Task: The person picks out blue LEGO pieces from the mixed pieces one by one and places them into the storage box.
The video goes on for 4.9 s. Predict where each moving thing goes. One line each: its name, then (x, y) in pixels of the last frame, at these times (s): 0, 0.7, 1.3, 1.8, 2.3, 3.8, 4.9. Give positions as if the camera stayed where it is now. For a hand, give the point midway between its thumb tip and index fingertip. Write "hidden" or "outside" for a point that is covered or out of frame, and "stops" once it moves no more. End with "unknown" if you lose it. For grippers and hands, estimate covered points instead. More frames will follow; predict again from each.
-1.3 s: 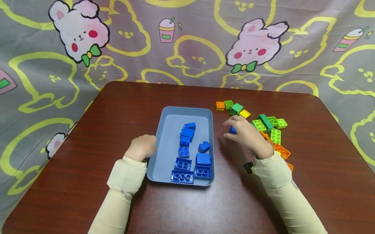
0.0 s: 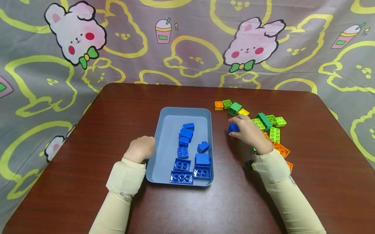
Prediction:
blue square LEGO brick: (234, 129) (234, 130) (233, 130) (233, 130) (232, 130) (228, 127) (222, 127)
right hand: (229, 127) (231, 129) (231, 129) (231, 128) (229, 127) (225, 125) (221, 126)

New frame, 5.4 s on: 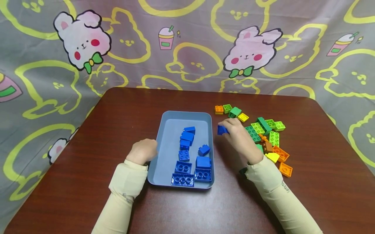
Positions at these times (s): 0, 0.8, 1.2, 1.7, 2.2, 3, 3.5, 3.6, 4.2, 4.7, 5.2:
blue square LEGO brick: (223, 130) (217, 130) (214, 131) (212, 132) (207, 133) (202, 137) (200, 139) (200, 139) (198, 141) stops
right hand: (221, 129) (216, 129) (212, 131) (209, 132) (205, 134) (199, 138) (198, 140) (197, 140) stops

